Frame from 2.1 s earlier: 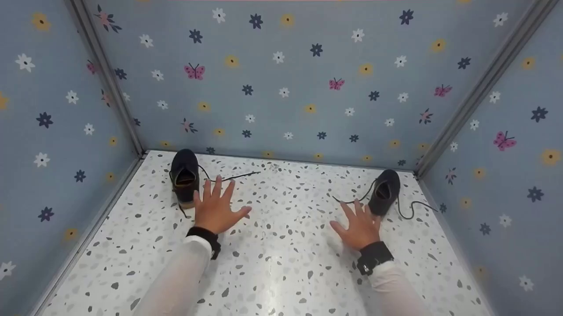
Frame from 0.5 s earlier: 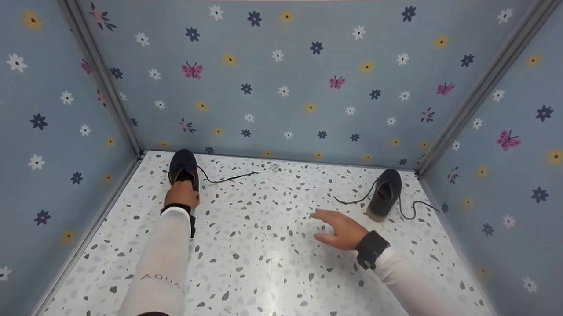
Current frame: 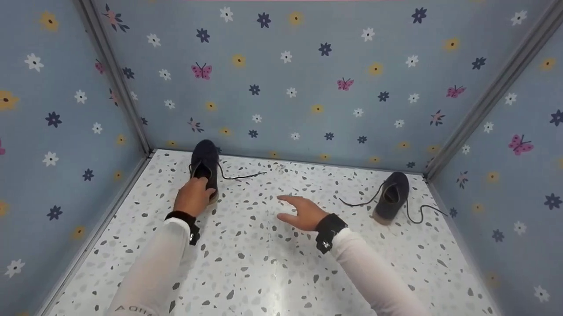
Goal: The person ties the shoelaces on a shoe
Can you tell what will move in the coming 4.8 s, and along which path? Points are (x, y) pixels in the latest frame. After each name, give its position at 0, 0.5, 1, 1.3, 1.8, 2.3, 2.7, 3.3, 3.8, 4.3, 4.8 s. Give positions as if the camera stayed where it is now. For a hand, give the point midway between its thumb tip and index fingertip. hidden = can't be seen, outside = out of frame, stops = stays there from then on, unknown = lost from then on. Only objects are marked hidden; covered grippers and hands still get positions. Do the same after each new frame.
dark navy lace-up shoe: (205, 169) (260, 185) (284, 201) (288, 203) (292, 212) (295, 219) (300, 225) (329, 215) (298, 236) stops
dark shoelace: (220, 171) (256, 183) (280, 200) (284, 203) (287, 206) (288, 209) (293, 214) (320, 212) (295, 225) stops
left hand: (206, 183) (250, 210) (275, 229) (279, 234) (284, 238) (270, 213) (270, 217) (271, 211) (257, 215) (273, 222) (266, 223)
right hand: (272, 203) (274, 195) (282, 207) (284, 216) (294, 222) (304, 225) (310, 229) (338, 220) (308, 235) (320, 224) (329, 223)

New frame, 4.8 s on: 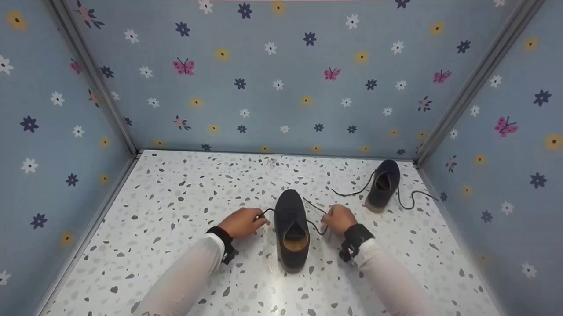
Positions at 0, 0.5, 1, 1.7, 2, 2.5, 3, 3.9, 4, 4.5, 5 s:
dark shoelace: (292, 218) (291, 220) (292, 219) (293, 219) (293, 218) (294, 218) (300, 210) (305, 197) (305, 197) (305, 208) (304, 208)
left hand: (259, 218) (254, 217) (266, 208) (269, 190) (270, 189) (274, 183) (291, 183) (299, 201) (298, 201) (292, 200) (290, 201)
right hand: (322, 214) (337, 212) (332, 214) (330, 197) (328, 200) (328, 187) (318, 170) (298, 164) (299, 166) (308, 187) (302, 203)

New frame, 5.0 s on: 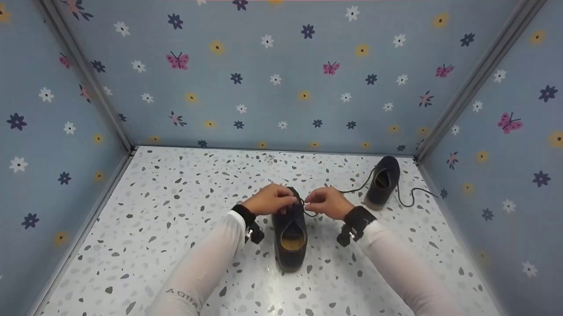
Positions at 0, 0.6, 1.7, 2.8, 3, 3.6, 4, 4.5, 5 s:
dark shoelace: (302, 206) (303, 204) (304, 202) (290, 218) (290, 218) (293, 215) (292, 215) stops
left hand: (288, 199) (289, 199) (286, 197) (282, 200) (281, 201) (278, 210) (276, 213) stops
right hand: (299, 201) (306, 200) (317, 203) (290, 216) (291, 218) (302, 212) (296, 202) (288, 206) (287, 210)

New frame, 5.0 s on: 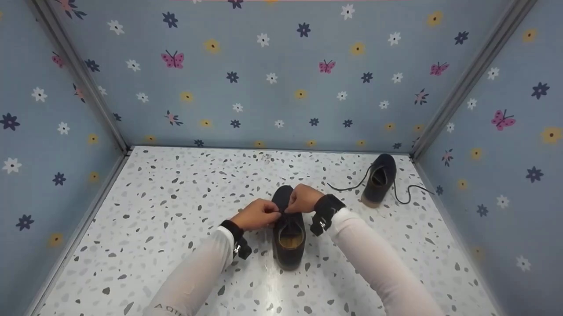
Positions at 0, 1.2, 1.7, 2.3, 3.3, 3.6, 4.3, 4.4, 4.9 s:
dark shoelace: (286, 215) (286, 217) (287, 216) (287, 217) (285, 216) (285, 216) (290, 212) (289, 212) (296, 206)
right hand: (284, 209) (285, 211) (285, 213) (285, 211) (286, 207) (288, 207) (297, 206) (297, 205) (300, 189)

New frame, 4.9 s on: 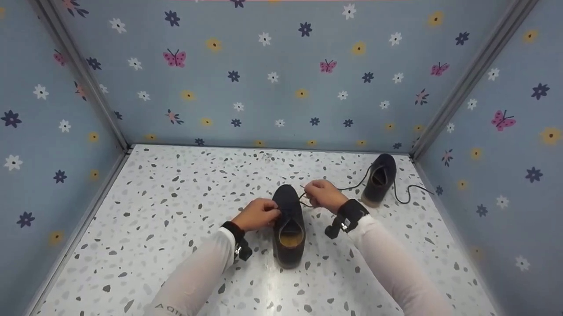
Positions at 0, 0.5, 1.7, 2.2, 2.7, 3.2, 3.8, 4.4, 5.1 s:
dark shoelace: (296, 205) (300, 206) (296, 205) (293, 206) (289, 211) stops
left hand: (273, 211) (272, 211) (276, 182) (253, 173) (224, 179) (215, 196) (216, 201) (224, 211) (258, 228)
right hand: (301, 188) (318, 190) (325, 188) (346, 180) (366, 184) (379, 194) (376, 198) (354, 205) (348, 208)

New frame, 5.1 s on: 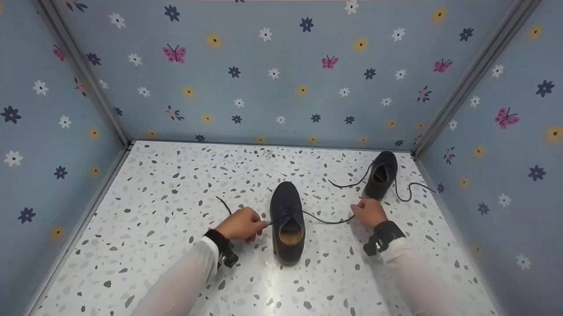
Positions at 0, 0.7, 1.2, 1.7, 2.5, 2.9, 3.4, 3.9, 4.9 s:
dark shoelace: (289, 212) (289, 211) (289, 211) (289, 210) (289, 200) (282, 204) stops
left hand: (258, 225) (264, 206) (267, 195) (269, 197) (276, 206) (276, 207) (279, 204) (281, 204) (243, 195)
right hand: (348, 205) (343, 214) (340, 219) (339, 216) (281, 162) (285, 168) (292, 191) (282, 200) (287, 201)

